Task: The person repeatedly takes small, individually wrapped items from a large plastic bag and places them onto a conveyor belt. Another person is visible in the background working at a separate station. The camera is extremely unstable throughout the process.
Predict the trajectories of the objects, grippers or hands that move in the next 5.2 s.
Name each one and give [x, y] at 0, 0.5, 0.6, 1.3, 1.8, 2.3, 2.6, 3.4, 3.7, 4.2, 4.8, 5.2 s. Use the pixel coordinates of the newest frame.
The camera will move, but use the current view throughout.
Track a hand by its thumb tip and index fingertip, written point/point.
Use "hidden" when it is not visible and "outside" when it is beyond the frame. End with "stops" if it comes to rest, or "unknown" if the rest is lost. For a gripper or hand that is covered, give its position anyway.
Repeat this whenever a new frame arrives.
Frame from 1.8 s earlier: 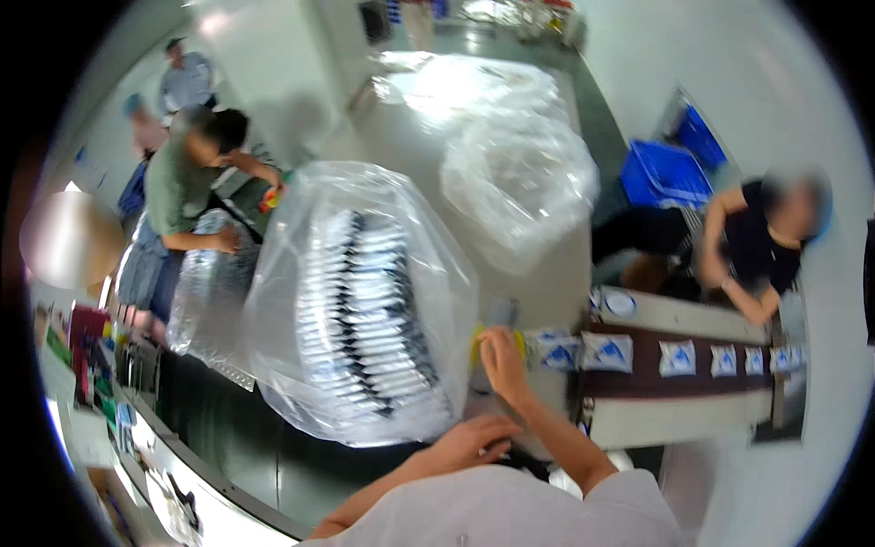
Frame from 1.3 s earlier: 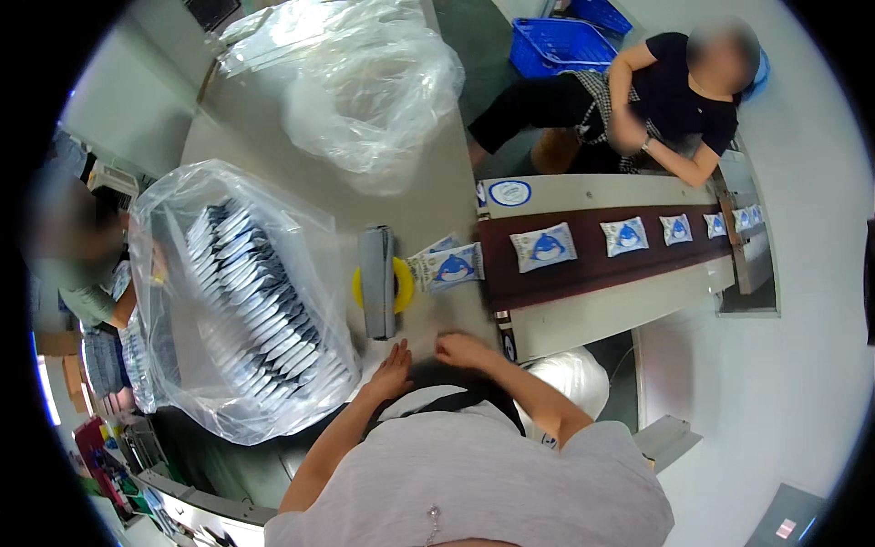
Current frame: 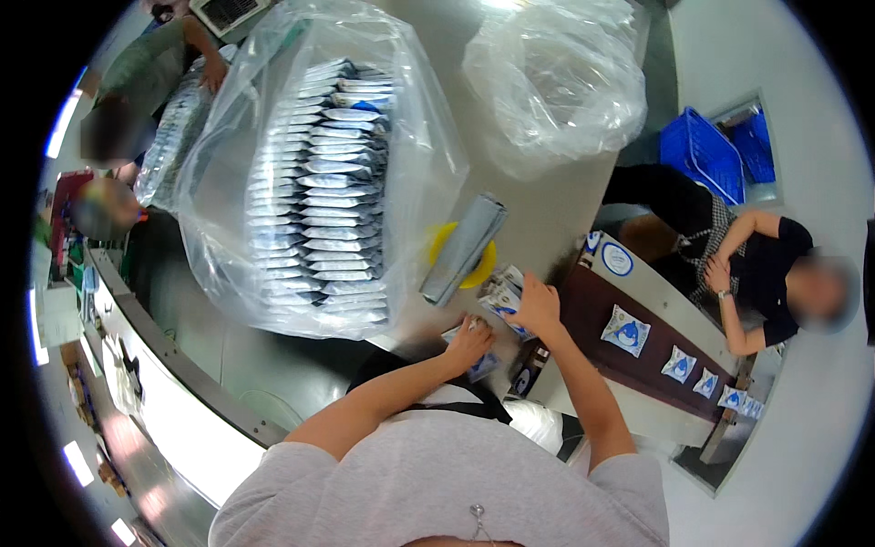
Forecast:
large clear plastic bag of packets: [321, 171] [321, 171] [321, 171] [321, 171] [335, 159] [333, 162] [333, 162] [333, 162] [333, 162] [333, 162] [333, 162] [300, 182]
stack of blue and white packets: [509, 298] [496, 320] [489, 318] [380, 139] [377, 92] hidden hidden hidden hidden hidden hidden hidden
stack of blue and white packets: hidden hidden hidden hidden hidden [525, 271] [525, 271] [525, 271] [525, 271] [523, 275] [498, 340] [284, 217]
left hand: [482, 347]/[491, 334] [434, 369]/[432, 347] [443, 352]/[438, 328] [360, 43]/outside outside [228, 135]/[236, 98] [318, 333]/[337, 305] [412, 347]/[433, 321] [415, 349]/[434, 323] [423, 348]/[433, 326] [185, 283]/[188, 279] [182, 256]/[190, 263]
right hand: [509, 315]/[525, 281] [486, 334]/[504, 309] [489, 325]/[500, 308] [364, 132]/[380, 113] [365, 107]/[371, 65] [330, 181]/[347, 155] [462, 315]/[470, 310] [544, 312]/[543, 306] [638, 344]/[646, 328] [521, 285]/[527, 247] [491, 358]/[508, 319] [308, 255]/[308, 191]

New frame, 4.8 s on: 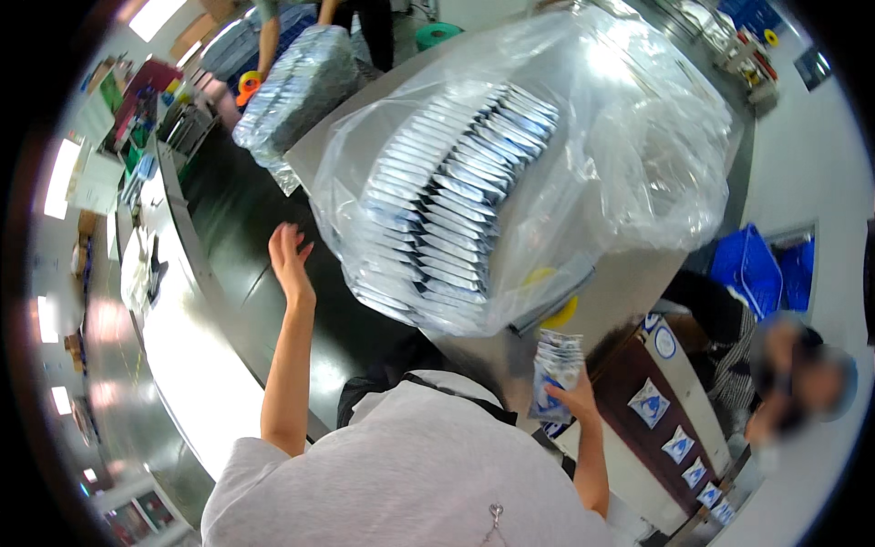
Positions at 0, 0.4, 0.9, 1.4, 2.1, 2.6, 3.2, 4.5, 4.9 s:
large clear plastic bag of packets: [458, 185] [444, 183] [422, 210] [452, 190] [452, 190] [452, 190] [452, 190] [434, 206] [450, 203]
stack of blue and white packets: [556, 375] [427, 212] [375, 270] hidden hidden hidden hidden hidden hidden
stack of blue and white packets: hidden hidden hidden [592, 328] [592, 328] [592, 328] [582, 330] [381, 232] [381, 220]
left hand: [287, 229]/[285, 223] [316, 209]/[321, 219] [265, 241]/[281, 249] [369, 298]/[376, 300] [417, 332]/[417, 327] [415, 346]/[415, 340] [555, 362]/[551, 357] [309, 224]/[309, 222] [303, 235]/[325, 238]
right hand: [546, 387]/[567, 359] [438, 254]/[456, 197] [364, 302]/[364, 257] [538, 348]/[538, 349] [650, 392]/[655, 379] [652, 403]/[662, 392] [580, 347]/[598, 313] [396, 249]/[395, 190] [450, 242]/[455, 213]

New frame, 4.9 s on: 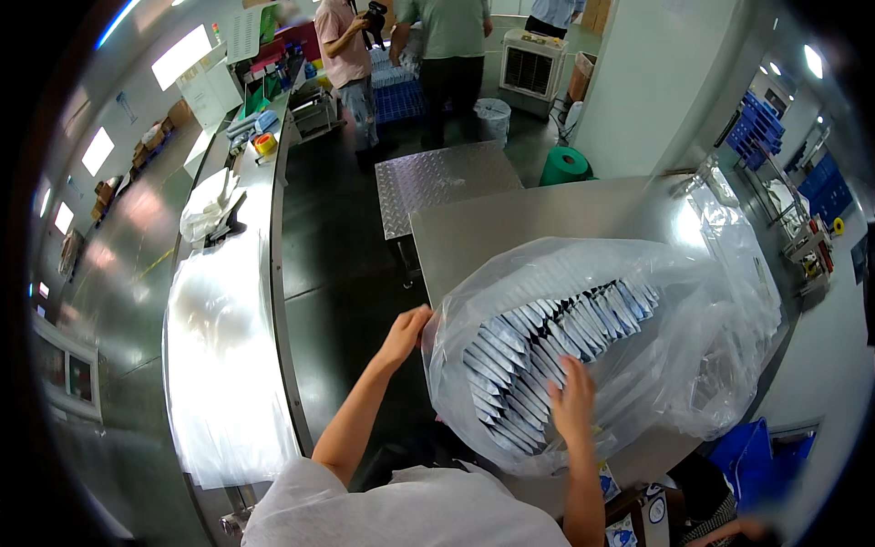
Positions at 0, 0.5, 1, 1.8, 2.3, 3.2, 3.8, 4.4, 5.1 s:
large clear plastic bag of packets: [554, 349] [544, 325] [544, 325] [544, 325] [544, 325] [544, 325] [535, 332] [550, 327] [550, 327]
stack of blue and white packets: hidden [607, 483] [607, 483] [597, 485] [604, 477] [554, 512] [599, 411] [534, 321] hidden
left hand: [427, 312]/[441, 325] [436, 427]/[434, 427] [453, 434]/[451, 434] [533, 506]/[542, 501] [524, 500]/[523, 496] [515, 524]/[512, 519] [532, 240]/[546, 218] [401, 270]/[404, 263] [478, 461]/[485, 463]
right hand: [553, 384]/[566, 363] [514, 513]/[521, 514] [509, 501]/[518, 508] [575, 491]/[578, 485] [585, 490]/[608, 470] [517, 516]/[565, 515] [583, 442]/[626, 392] [535, 344]/[554, 324] outside

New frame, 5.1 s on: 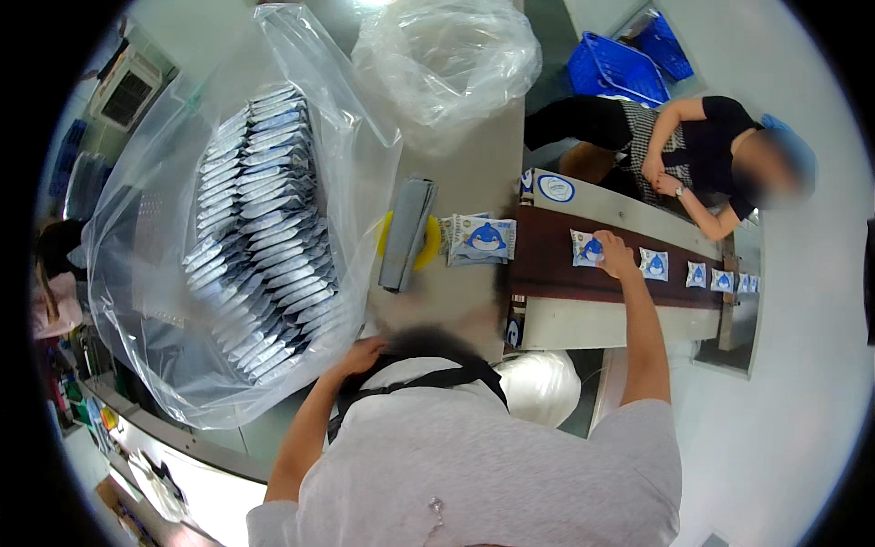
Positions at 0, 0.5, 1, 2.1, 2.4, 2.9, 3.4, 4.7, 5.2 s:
stack of blue and white packets: [480, 239] [489, 240] [458, 287] [204, 203] [206, 212] [204, 213] hidden hidden hidden
stack of blue and white packets: hidden hidden hidden hidden hidden [474, 241] [474, 241] [447, 294] [454, 317]
left hand: [379, 352]/[388, 345] [473, 296]/[475, 296] [459, 300]/[465, 290] [312, 393]/[322, 393] [359, 448]/[364, 446] [289, 403]/[293, 399] [328, 388]/[332, 390] [440, 311]/[434, 299] [416, 384]/[418, 355]
right hand: [595, 261]/[594, 240] [516, 247]/[507, 218] [465, 310]/[475, 264] [224, 219]/[204, 172] [206, 194]/[211, 182] [210, 191]/[217, 181] [443, 301]/[442, 296] [457, 302]/[469, 278] [459, 343]/[478, 297]

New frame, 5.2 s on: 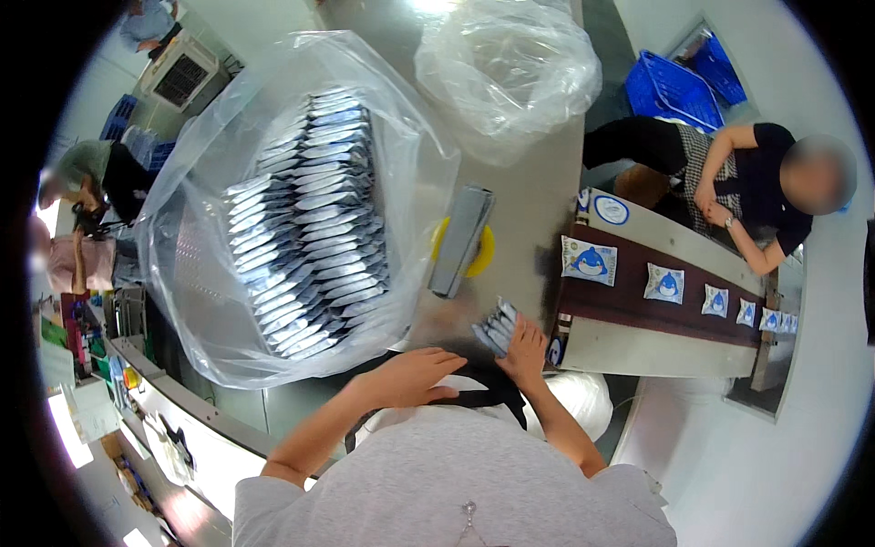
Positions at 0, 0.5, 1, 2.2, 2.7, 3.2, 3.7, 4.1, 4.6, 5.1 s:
large clear plastic bag of packets: [298, 212] [299, 229] [288, 214] [285, 204] [285, 204] [285, 204] [285, 204] [291, 191] [295, 211] [299, 207]
stack of blue and white packets: [499, 328] [383, 239] [252, 166] hidden hidden hidden hidden hidden hidden hidden
stack of blue and white packets: hidden hidden hidden [534, 247] [534, 247] [509, 308] [364, 205] [273, 119] [284, 148] hidden
left hand: [452, 390]/[458, 361] [216, 155]/[226, 102] [180, 101]/[173, 92] [445, 358]/[463, 342] [451, 362]/[461, 342] [321, 365]/[328, 343] [181, 87]/[175, 50] [206, 51]/[208, 49] [206, 63]/[206, 61] [248, 329]/[248, 288]
right hand: [499, 355]/[524, 311] [436, 283]/[437, 216] [258, 190]/[262, 146] [669, 275]/[667, 257] [590, 254]/[588, 237] [523, 328]/[522, 284] [423, 254]/[419, 184] [294, 133]/[283, 95] [288, 120]/[308, 96] [404, 203]/[404, 201]

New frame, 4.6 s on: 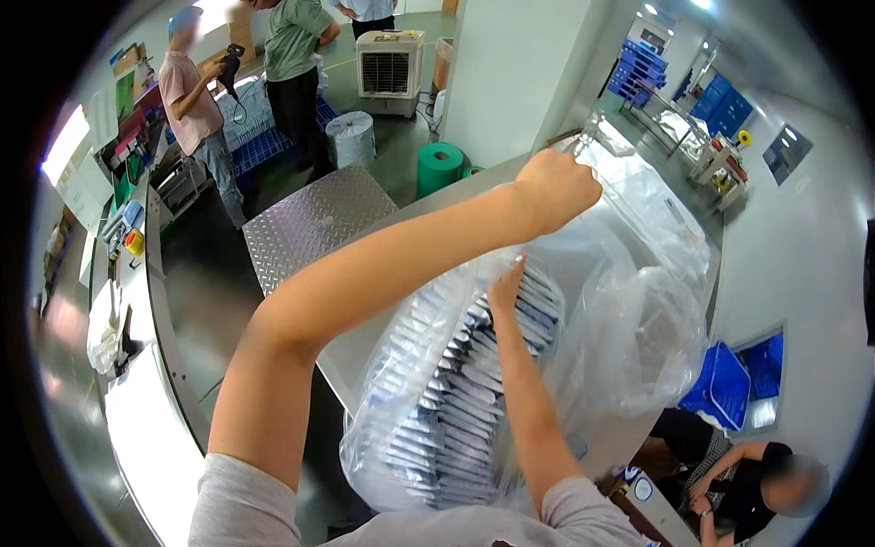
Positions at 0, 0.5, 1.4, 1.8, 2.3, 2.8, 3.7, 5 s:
large clear plastic bag of packets: [465, 362] [480, 373] [480, 373] [480, 373] [480, 373] [480, 373] [478, 413] [579, 488]
stack of blue and white packets: hidden [578, 493] [578, 493] [578, 493] [556, 506] [544, 529] [458, 483] hidden
left hand: [565, 196]/[566, 194] [465, 520]/[492, 493] [519, 544]/[517, 539] [543, 520]/[538, 520] [552, 511]/[551, 511] [530, 540]/[540, 514] [469, 537]/[479, 535] outside/[517, 520]
right hand: [501, 258]/[527, 252] [565, 445]/[562, 440] outside/[650, 541] [620, 518]/[626, 505] [545, 522]/[566, 493] [531, 541]/[552, 520] [461, 492]/[458, 451] [637, 546]/[647, 533]

